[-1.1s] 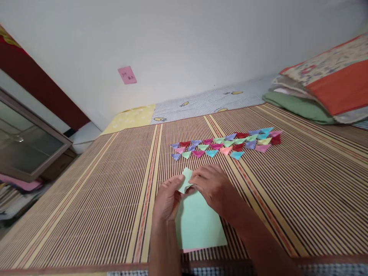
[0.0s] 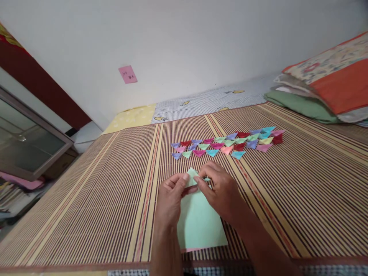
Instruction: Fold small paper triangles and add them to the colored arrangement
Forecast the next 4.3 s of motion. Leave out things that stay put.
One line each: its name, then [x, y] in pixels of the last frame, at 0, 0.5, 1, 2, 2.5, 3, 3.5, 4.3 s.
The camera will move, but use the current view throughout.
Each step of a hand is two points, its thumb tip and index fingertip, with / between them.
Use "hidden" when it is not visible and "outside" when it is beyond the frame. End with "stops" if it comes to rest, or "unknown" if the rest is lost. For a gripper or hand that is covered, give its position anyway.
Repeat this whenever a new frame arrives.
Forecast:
small light green folded paper: [191, 177] [191, 178] [192, 178] [195, 180] [196, 182] [195, 181] [190, 178] [184, 176]
left hand: [189, 174]/[191, 179] [195, 175]/[195, 179] [196, 175]/[195, 180] [199, 179]/[200, 183] [199, 179]/[199, 184] [195, 177]/[194, 184] [191, 174]/[188, 179] [183, 172]/[182, 177]
right hand: [199, 176]/[202, 184] [200, 177]/[203, 183] [200, 176]/[200, 177] [202, 175]/[203, 180] [201, 173]/[201, 181] [200, 175]/[202, 183] [196, 183]/[201, 191] [199, 176]/[201, 185]

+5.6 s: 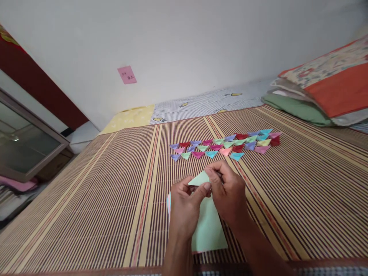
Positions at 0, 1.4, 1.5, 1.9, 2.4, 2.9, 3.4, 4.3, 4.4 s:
small light green folded paper: [201, 179] [201, 180] [202, 184] [197, 179] [204, 180] [195, 174] [189, 172] [197, 178] [197, 178]
left hand: [211, 183]/[209, 187] [203, 181]/[200, 183] [201, 182]/[198, 184] [192, 174]/[188, 183] [202, 176]/[198, 189] [190, 173]/[190, 183] [186, 171]/[184, 181] [195, 175]/[193, 181] [194, 174]/[194, 180]
right hand: [210, 168]/[208, 175] [200, 184]/[205, 190] [201, 188]/[208, 194] [199, 180]/[205, 188] [205, 171]/[214, 182] [197, 179]/[208, 189] [193, 189]/[207, 197] [201, 181]/[205, 184] [200, 180]/[205, 184]

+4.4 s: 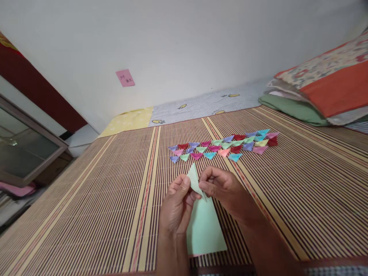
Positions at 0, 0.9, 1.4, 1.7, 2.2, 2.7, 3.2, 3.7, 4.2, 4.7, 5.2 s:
small light green folded paper: [194, 180] [195, 179] [197, 178] [196, 177] [198, 183] [199, 187] [190, 178] [190, 175] [188, 176] [191, 173] [199, 181]
left hand: [192, 177]/[192, 183] [193, 177]/[191, 182] [193, 176]/[194, 181] [194, 174]/[197, 175] [191, 173]/[195, 170] [195, 173]/[199, 171] [183, 171]/[186, 164] [190, 172]/[187, 163] [186, 173]/[178, 163] [186, 175]/[181, 177] [194, 177]/[190, 179]
right hand: [197, 183]/[203, 186] [200, 178]/[204, 186] [203, 180]/[203, 179] [206, 177]/[199, 179] [203, 181]/[190, 178] [200, 178]/[193, 181] [204, 170]/[207, 180] [197, 174]/[201, 186] [194, 178]/[198, 183] [197, 177]/[201, 183] [203, 172]/[200, 175]

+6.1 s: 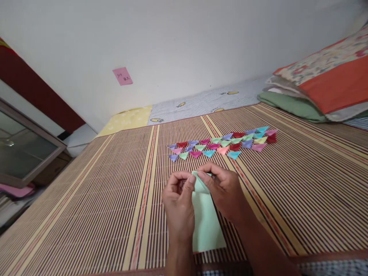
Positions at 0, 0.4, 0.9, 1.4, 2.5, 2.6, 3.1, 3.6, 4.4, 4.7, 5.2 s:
small light green folded paper: [201, 183] [201, 184] [201, 187] [199, 180] [206, 190] [206, 191] [187, 173] stops
left hand: [194, 175]/[192, 179] [193, 175]/[192, 180] [196, 175]/[190, 173] [200, 174]/[192, 173] [205, 179]/[209, 191] [205, 182]/[205, 192] [186, 173]/[179, 177] [184, 171]/[179, 171] [181, 170]/[180, 170] [186, 171]/[184, 174] [181, 177]/[178, 175]

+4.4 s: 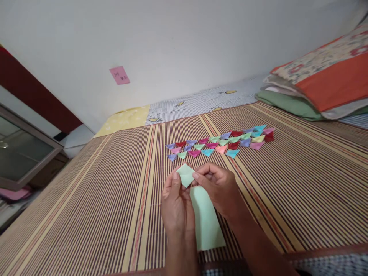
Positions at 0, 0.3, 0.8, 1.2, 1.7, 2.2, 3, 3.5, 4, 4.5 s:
small light green folded paper: [185, 175] [189, 174] [186, 174] [194, 176] [198, 177] [196, 177] [186, 176] [184, 175] [186, 173] [191, 173]
left hand: [180, 170]/[179, 169] [184, 170]/[183, 174] [180, 176]/[177, 175] [189, 173]/[191, 177] [192, 173]/[195, 174] [189, 174]/[193, 174] [180, 174]/[179, 176] [180, 172]/[179, 176] [183, 173]/[180, 177] [188, 173]/[185, 174]
right hand: [193, 173]/[197, 180] [198, 172]/[199, 179] [198, 173]/[199, 181] [202, 170]/[198, 175] [208, 169]/[204, 175] [203, 171]/[203, 177] [193, 179]/[194, 183] [196, 176]/[197, 176] [198, 174]/[196, 173] [200, 169]/[200, 173]

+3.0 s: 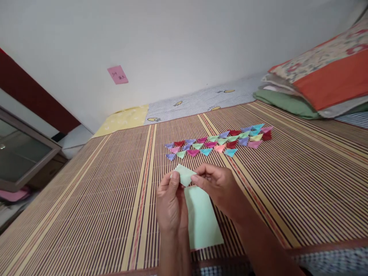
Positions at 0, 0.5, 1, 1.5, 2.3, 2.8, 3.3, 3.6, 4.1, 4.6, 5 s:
small light green folded paper: [185, 175] [182, 174] [184, 172] [190, 172] [187, 177] [191, 175] [191, 168] [186, 170] [189, 176] [192, 178] [190, 179]
left hand: [178, 173]/[177, 175] [178, 171]/[177, 175] [181, 172]/[178, 176] [186, 172]/[184, 173] [179, 171]/[179, 172] [184, 171]/[186, 170] [188, 173]/[179, 175] [180, 172]/[177, 176] [184, 174]/[181, 176] [185, 175]/[186, 178] [185, 175]/[183, 177]
right hand: [191, 178]/[192, 182] [194, 175]/[195, 175] [196, 173]/[194, 172] [198, 168]/[198, 172] [194, 173]/[195, 177] [199, 167]/[199, 164] [200, 164]/[203, 163] [193, 170]/[195, 169] [193, 173]/[190, 166] [197, 170]/[186, 164] [195, 173]/[186, 170]

